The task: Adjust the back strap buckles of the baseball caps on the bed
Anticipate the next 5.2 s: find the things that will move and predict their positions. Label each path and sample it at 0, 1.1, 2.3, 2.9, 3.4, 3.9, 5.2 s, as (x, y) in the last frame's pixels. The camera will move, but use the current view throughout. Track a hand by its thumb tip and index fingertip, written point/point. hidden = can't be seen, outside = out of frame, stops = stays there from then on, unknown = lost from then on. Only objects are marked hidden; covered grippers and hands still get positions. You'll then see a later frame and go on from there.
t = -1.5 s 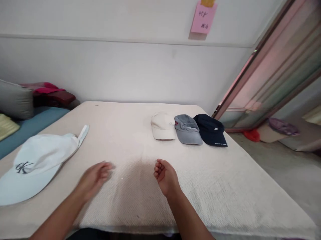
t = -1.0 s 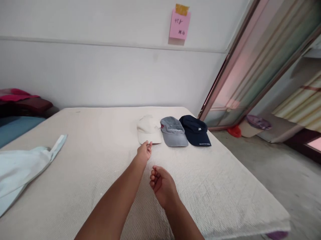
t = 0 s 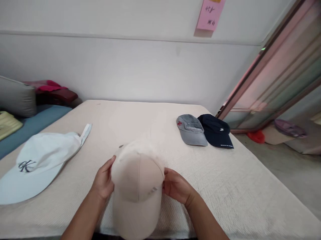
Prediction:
beige baseball cap: (137, 188) (147, 212) (146, 216) (143, 215) (133, 203) (148, 191) hidden
left hand: (118, 159)/(124, 155) (145, 175)/(148, 175) (141, 179)/(144, 177) (136, 174)/(135, 170) (123, 158)/(128, 163) (128, 192)/(133, 182) unknown
right hand: (162, 180)/(157, 173) (156, 169)/(153, 166) (150, 171)/(149, 173) (158, 162)/(159, 162) (151, 172)/(146, 170) (172, 154)/(167, 150) (147, 163)/(145, 163)

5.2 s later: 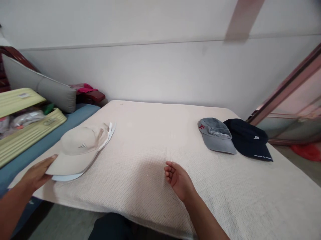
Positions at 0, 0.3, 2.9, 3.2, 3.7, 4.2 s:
gray baseball cap with white lettering: (216, 135) (216, 135) (175, 194) (179, 196) (174, 198) (170, 198)
right hand: (171, 163)/(168, 163) (172, 164)/(170, 164) (185, 166)/(178, 171) (186, 181)/(179, 174) (183, 171)/(185, 177) (182, 167)/(177, 166)

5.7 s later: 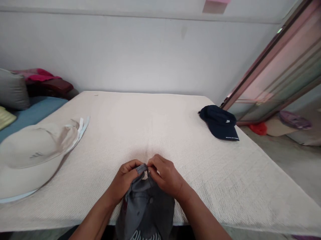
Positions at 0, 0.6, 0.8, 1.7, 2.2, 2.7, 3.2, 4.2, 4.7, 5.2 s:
gray baseball cap with white lettering: (146, 208) (147, 209) (147, 210) (150, 209) (150, 210) (146, 201) (136, 194) (142, 185) (155, 154) (16, 117)
left hand: (145, 168)/(146, 172) (146, 171)/(147, 172) (146, 172)/(147, 174) (147, 170)/(149, 171) (144, 169)/(148, 168) (129, 156)/(129, 155) (122, 148)/(124, 152) (114, 149)/(121, 145) (141, 166)/(146, 159) (3, 140)/(4, 134)
right hand: (151, 168)/(149, 171) (154, 169)/(151, 170) (155, 171)/(154, 173) (156, 164)/(156, 162) (152, 169)/(154, 170) (163, 152)/(164, 158) (158, 170)/(151, 166) (161, 170)/(155, 161) (168, 149)/(166, 145) (143, 166)/(142, 164)

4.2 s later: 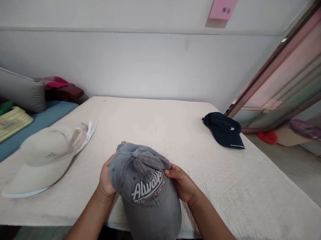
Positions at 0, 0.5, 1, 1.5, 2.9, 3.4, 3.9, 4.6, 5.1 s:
gray baseball cap with white lettering: (146, 188) (158, 159) (60, 121) (50, 143) (40, 152) (50, 148) stops
navy baseball cap: (225, 129) (225, 129) (225, 129) (225, 129) (225, 129) (225, 129) (225, 129) (212, 129) (143, 165)
left hand: (121, 151)/(128, 148) (145, 169)/(151, 162) (29, 139)/(31, 134) (18, 161)/(10, 164) (6, 173)/outside unknown
right hand: (165, 174)/(159, 165) (172, 154)/(170, 150) (147, 169)/(147, 167) (144, 174)/(144, 173) (146, 180)/(144, 178) (163, 174)/(161, 171) (225, 148)/(224, 148) (215, 143)/(217, 145) (159, 203)/(159, 209)

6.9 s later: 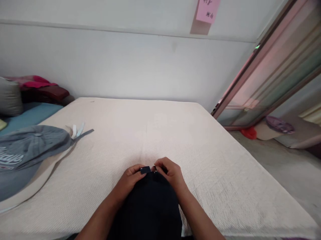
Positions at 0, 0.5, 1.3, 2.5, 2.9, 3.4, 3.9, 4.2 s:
navy baseball cap: (149, 207) (148, 209) (149, 206) (156, 182) (36, 149) outside outside outside
left hand: (147, 172)/(149, 171) (149, 172)/(148, 173) (146, 171)/(148, 168) (135, 187)/(139, 180) (42, 156)/(45, 143) outside outside outside
right hand: (157, 166)/(156, 168) (148, 173)/(147, 170) (158, 165)/(154, 172) (175, 153)/(173, 150) (159, 157)/(157, 159) (147, 163)/(147, 163) (146, 165)/(146, 167) (142, 167)/(143, 167)

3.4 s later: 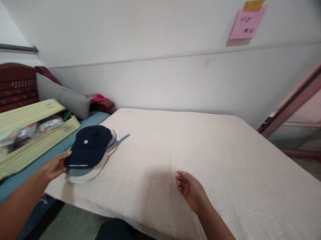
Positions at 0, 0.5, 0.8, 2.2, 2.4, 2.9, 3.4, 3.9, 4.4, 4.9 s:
navy baseball cap: (90, 146) (89, 144) (93, 126) (93, 149) stops
left hand: (75, 152)/(76, 151) (75, 143)/(78, 140) (76, 130)/(80, 128) unknown
right hand: (180, 172)/(179, 172) (179, 174)/(178, 175) (175, 174)/(175, 175) (183, 181)/(182, 186) (213, 168)/(200, 178) (308, 189)/(242, 190) (295, 185)/(234, 189) (272, 178)/(225, 186) (215, 167)/(208, 182) (180, 183)/(182, 189)

